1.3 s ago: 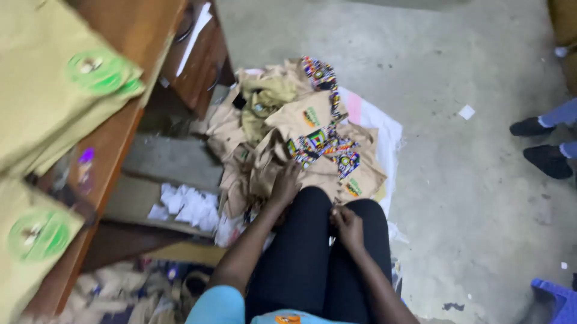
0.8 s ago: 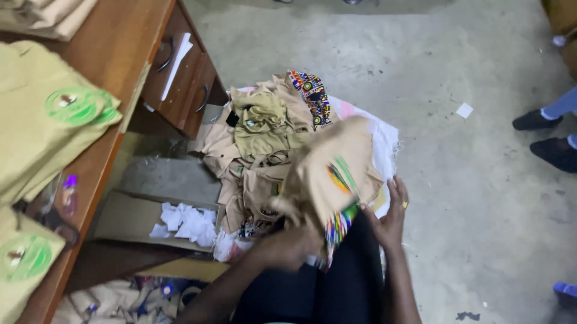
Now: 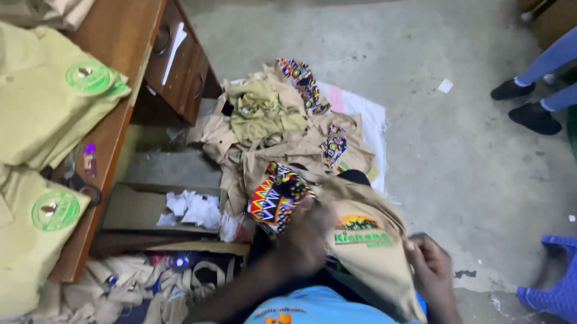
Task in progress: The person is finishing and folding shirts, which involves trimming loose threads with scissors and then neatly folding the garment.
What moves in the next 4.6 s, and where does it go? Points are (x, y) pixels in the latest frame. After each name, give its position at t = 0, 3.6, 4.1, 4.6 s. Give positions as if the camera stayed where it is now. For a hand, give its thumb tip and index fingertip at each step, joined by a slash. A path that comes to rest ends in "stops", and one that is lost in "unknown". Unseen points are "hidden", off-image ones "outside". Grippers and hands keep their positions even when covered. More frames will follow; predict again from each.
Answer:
beige Kichaka apron with colourful patterned panel: (334, 221) hidden (303, 196) (331, 201)
folded khaki polo shirt with green logo: (32, 232) outside (80, 100) (80, 100)
left hand: (326, 236)/(334, 217) outside (55, 154)/(31, 151) (65, 162)/(40, 179)

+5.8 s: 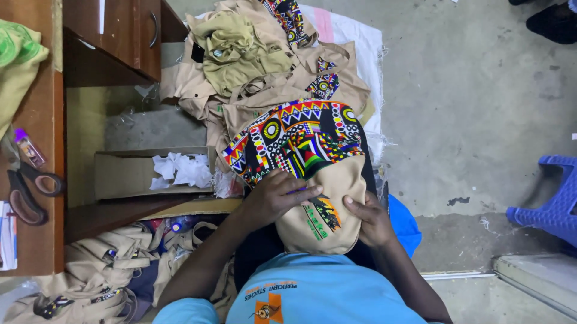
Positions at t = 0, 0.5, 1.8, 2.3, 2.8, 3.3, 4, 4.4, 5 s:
beige Kichaka apron with colourful patterned panel: (307, 169) (305, 172) (306, 171) (307, 170) (305, 170) (320, 156) (320, 158) (308, 167) (307, 169)
small purple thread snips: (302, 190) (307, 186) (309, 188) (308, 195) (312, 214) (327, 213) (319, 205) (304, 196) (305, 198)
left hand: (309, 202)/(320, 189) (307, 195)/(323, 190) (312, 195)/(324, 183) (314, 207)/(321, 188) (314, 216)/(320, 201) (327, 222)/(325, 204) (319, 216)/(318, 196) (305, 200)/(311, 186) (305, 204)/(311, 189)
right hand: (340, 196)/(330, 189) (340, 195)/(332, 190) (345, 190)/(338, 184) (344, 187)/(337, 182) (348, 180)/(340, 175) (360, 184)/(353, 171) (366, 181)/(356, 169) (367, 186)/(346, 174) (362, 186)/(338, 178)

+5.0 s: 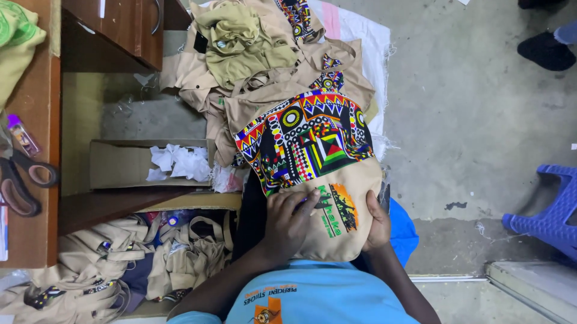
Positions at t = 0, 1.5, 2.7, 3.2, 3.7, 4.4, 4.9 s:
beige Kichaka apron with colourful patterned panel: (314, 171) (317, 174) (315, 178) (320, 179) (320, 179) (319, 180) (324, 180)
small purple thread snips: (311, 202) (300, 205) (307, 208) stops
left hand: (311, 207)/(318, 193) (292, 210)/(303, 196) (302, 213)/(309, 201) (301, 213)/(308, 200) (306, 218)/(310, 200) stops
right hand: (368, 191)/(344, 181) (370, 198)/(342, 184) (367, 202)/(336, 188) (366, 208)/(339, 190) (364, 211)/(342, 192) (361, 211)/(339, 192) (365, 214)/(345, 194)

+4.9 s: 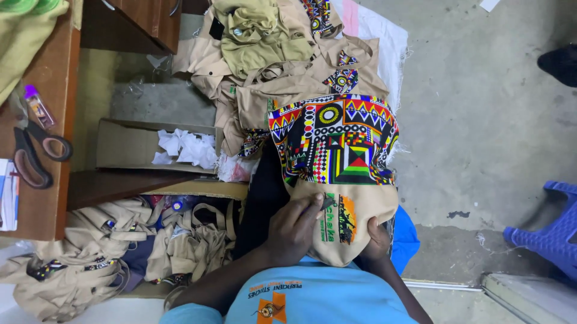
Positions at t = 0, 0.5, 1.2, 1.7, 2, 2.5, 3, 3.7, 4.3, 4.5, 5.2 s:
right hand: (374, 215)/(354, 194) (380, 213)/(355, 192) (378, 213)/(347, 191) (376, 210)/(353, 191) (377, 210)/(356, 190) (378, 211)/(351, 190) (378, 215)/(350, 192) (379, 205)/(357, 182) (379, 202)/(359, 183) (380, 201)/(361, 183) (375, 199)/(354, 182)

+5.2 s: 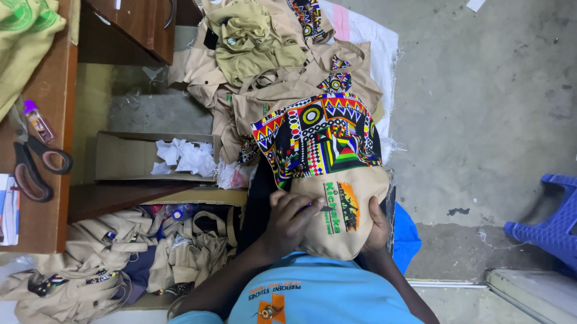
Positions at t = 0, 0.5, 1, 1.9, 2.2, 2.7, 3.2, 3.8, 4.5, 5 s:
small purple thread snips: (316, 207) (310, 201) (305, 201) (309, 204) (312, 208) (316, 205) (310, 201) stops
left hand: (317, 208)/(325, 200) (312, 204)/(318, 196) (305, 203)/(312, 191) (308, 208)/(318, 194) (308, 212)/(317, 202) (315, 210)/(318, 196) (308, 208)/(311, 195) (307, 206)/(311, 193) (304, 204)/(307, 188) (307, 206)/(311, 192)
right hand: (372, 197)/(350, 180) (370, 198)/(349, 182) (372, 198)/(351, 184) (372, 197)/(350, 183) (374, 195)/(345, 181) (361, 209)/(341, 187) (352, 202)/(350, 186) (350, 204)/(348, 190) (348, 207)/(347, 189) (348, 209)/(350, 190)

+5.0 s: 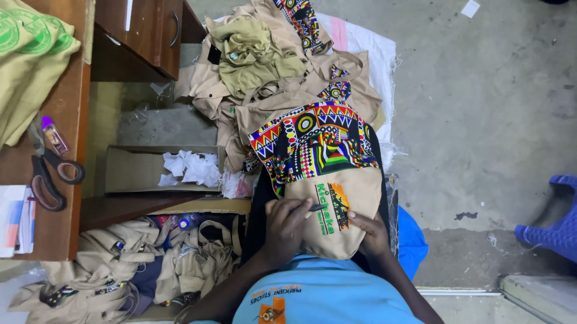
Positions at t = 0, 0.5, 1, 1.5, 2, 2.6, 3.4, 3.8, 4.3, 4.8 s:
left hand: (308, 211)/(312, 198) (307, 219)/(311, 206) (307, 219)/(311, 205) (305, 219)/(309, 205) (308, 220)/(312, 205) (314, 219)/(315, 205) (307, 222)/(313, 208) (305, 222)/(314, 208) (306, 216)/(320, 206) (312, 216)/(317, 206)
right hand: (350, 213)/(351, 195) (352, 210)/(351, 188) (352, 211)/(350, 193) (350, 221)/(352, 210) (351, 214)/(351, 199) (356, 211)/(356, 196) (353, 206)/(353, 191) (352, 206)/(353, 192) (359, 209)/(363, 193) (355, 206)/(354, 196)

